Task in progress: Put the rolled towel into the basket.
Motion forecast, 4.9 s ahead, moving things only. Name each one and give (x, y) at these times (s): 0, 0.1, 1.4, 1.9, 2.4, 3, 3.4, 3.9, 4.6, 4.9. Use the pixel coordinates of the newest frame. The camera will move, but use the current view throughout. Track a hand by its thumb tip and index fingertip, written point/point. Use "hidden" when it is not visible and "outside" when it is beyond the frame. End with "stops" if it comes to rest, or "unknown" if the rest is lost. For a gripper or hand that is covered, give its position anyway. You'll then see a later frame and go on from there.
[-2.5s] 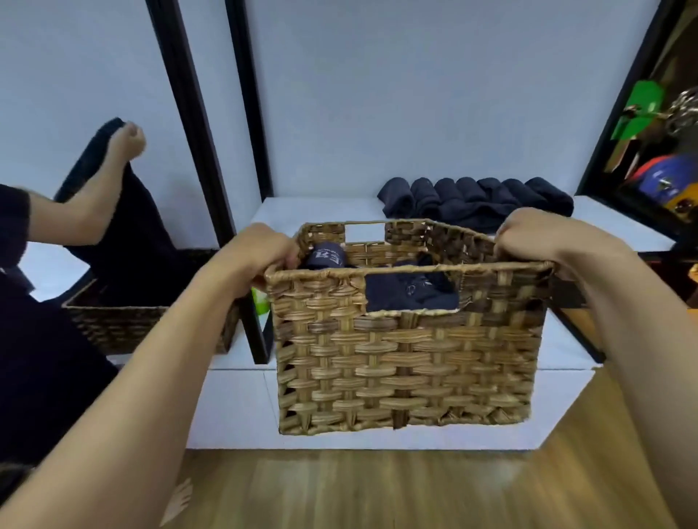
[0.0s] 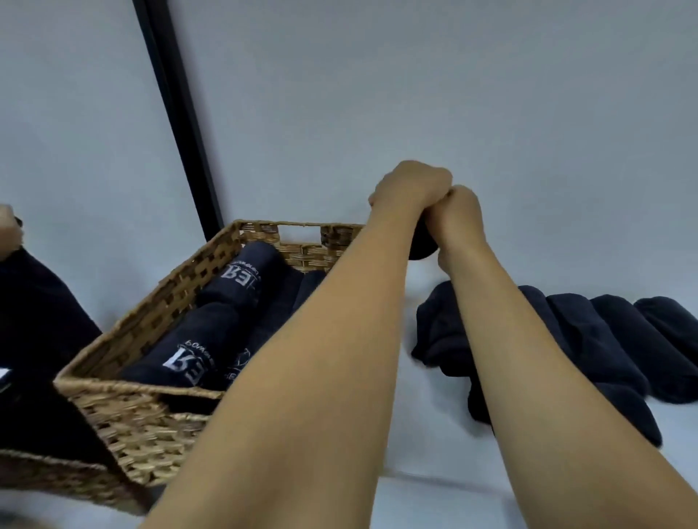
rolled navy towel: (421, 235) (380, 194) (286, 272) stops
rolled navy towel with logo: (441, 322) (441, 322) (446, 319) (413, 204) (330, 277) stops
rolled navy towel: (484, 325) (484, 325) (484, 325) (484, 325) (484, 325) (484, 325) (487, 323) (452, 239) (229, 352) (234, 361)
left hand: (434, 180)/(430, 192) (388, 160)/(383, 169) (462, 306)/(447, 320) (431, 170)/(419, 183) (316, 269)/(313, 276) (431, 205)/(430, 207) (497, 327)/(484, 331) (448, 208)/(448, 220) (253, 327)/(248, 315) (247, 350)/(244, 345)
right hand: (431, 209)/(417, 214) (390, 177)/(384, 183) (455, 315)/(453, 316) (426, 194)/(415, 194) (328, 272)/(329, 270) (441, 243)/(440, 223) (500, 316)/(504, 316) (454, 216)/(466, 219) (251, 326)/(267, 308) (252, 357)/(251, 347)

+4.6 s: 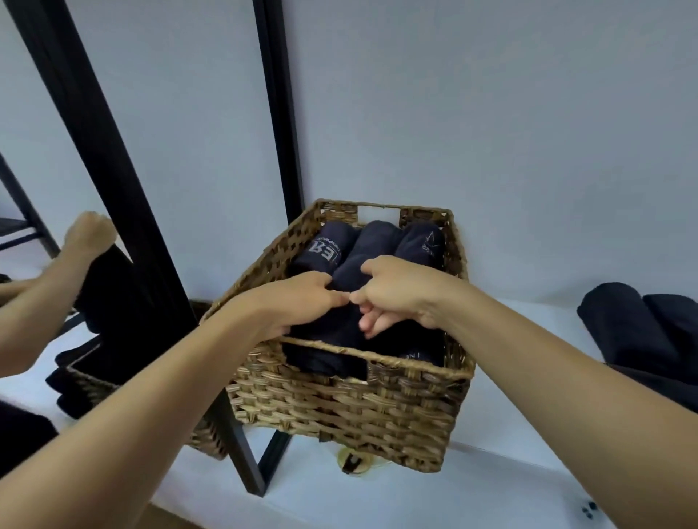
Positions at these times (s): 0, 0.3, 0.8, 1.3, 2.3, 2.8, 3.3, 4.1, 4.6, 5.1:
rolled navy towel: (333, 316) (335, 325) (352, 312) stops
rolled navy towel: (660, 387) (660, 387) (660, 387) (688, 402) (413, 314) (404, 308) (412, 325) stops
rolled navy towel: (624, 325) (624, 325) (624, 325) (624, 325) (624, 325) (624, 325) (624, 325) (611, 307) (443, 207) (428, 243)
left hand: (353, 297)/(342, 286) (344, 317)/(336, 314) (593, 299)/(595, 281) (636, 412)/(645, 391) (421, 333)/(391, 232) (425, 353)/(395, 316) (453, 265)/(447, 251) (630, 295)/(621, 307) (446, 197)/(452, 204) (422, 249)/(440, 255)
right hand: (355, 295)/(363, 281) (352, 324)/(345, 315) (598, 293)/(588, 290) (664, 419)/(676, 397) (414, 333)/(401, 309) (410, 329)/(386, 274) (459, 258)/(453, 267) (624, 289)/(617, 301) (448, 179)/(451, 190) (443, 236)/(448, 226)

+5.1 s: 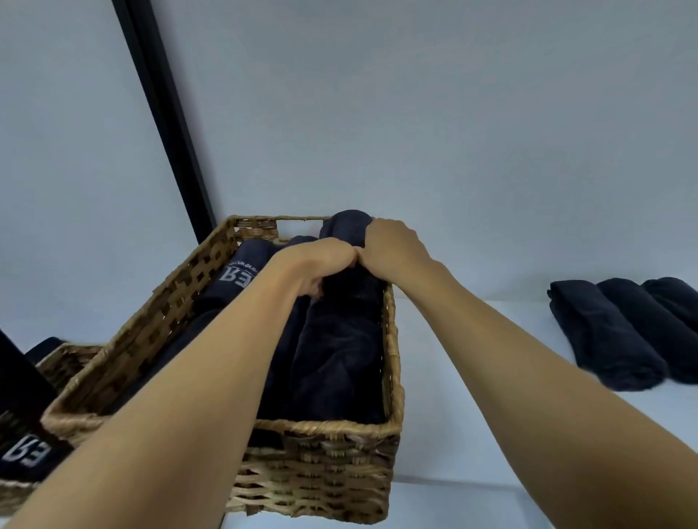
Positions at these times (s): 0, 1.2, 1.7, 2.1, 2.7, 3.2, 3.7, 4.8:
rolled navy towel: (604, 333) (598, 329) (346, 183) (294, 255) (298, 237) stops
rolled navy towel: (653, 325) (653, 325) (653, 325) (653, 325) (653, 325) (652, 330) (584, 282) (228, 323)
left hand: (345, 266)/(364, 272) (593, 324)/(597, 320) (336, 172)/(351, 182) (279, 263)/(298, 261) (398, 172)/(379, 165) (657, 327)/(661, 330) (575, 272)/(568, 272) (260, 280)/(265, 289)
right hand: (366, 248)/(371, 236) (592, 320)/(594, 332) (345, 166)/(345, 170) (296, 248)/(309, 254) (411, 192)/(401, 182) (653, 319)/(651, 317) (578, 278)/(580, 278) (254, 280)/(284, 276)

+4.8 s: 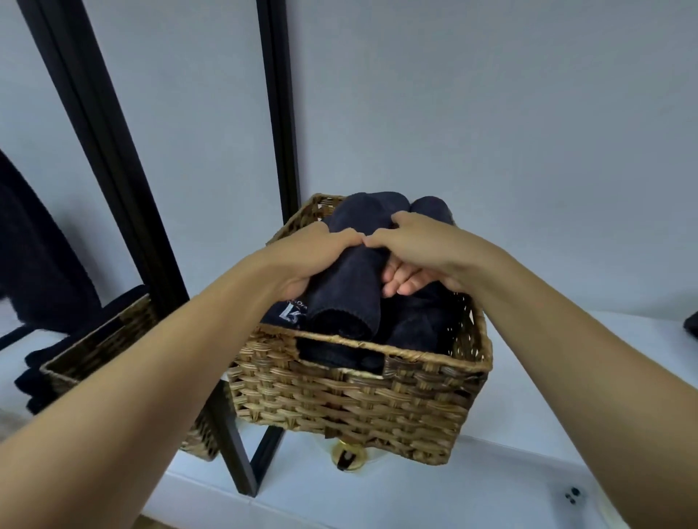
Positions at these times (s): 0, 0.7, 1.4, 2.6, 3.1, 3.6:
rolled navy towel: (349, 267) (352, 282) (357, 288) hidden (372, 304) (372, 304)
rolled navy towel: (691, 324) (691, 324) (691, 324) outside (491, 190) (435, 300)
left hand: (367, 241)/(364, 251) (399, 252)/(358, 239) (395, 236)/(353, 239) outside (515, 147)/(496, 157) (453, 238)/(458, 249)
right hand: (365, 239)/(381, 242) (383, 254)/(371, 241) (395, 232)/(375, 222) outside (479, 166)/(465, 179) (440, 215)/(439, 251)

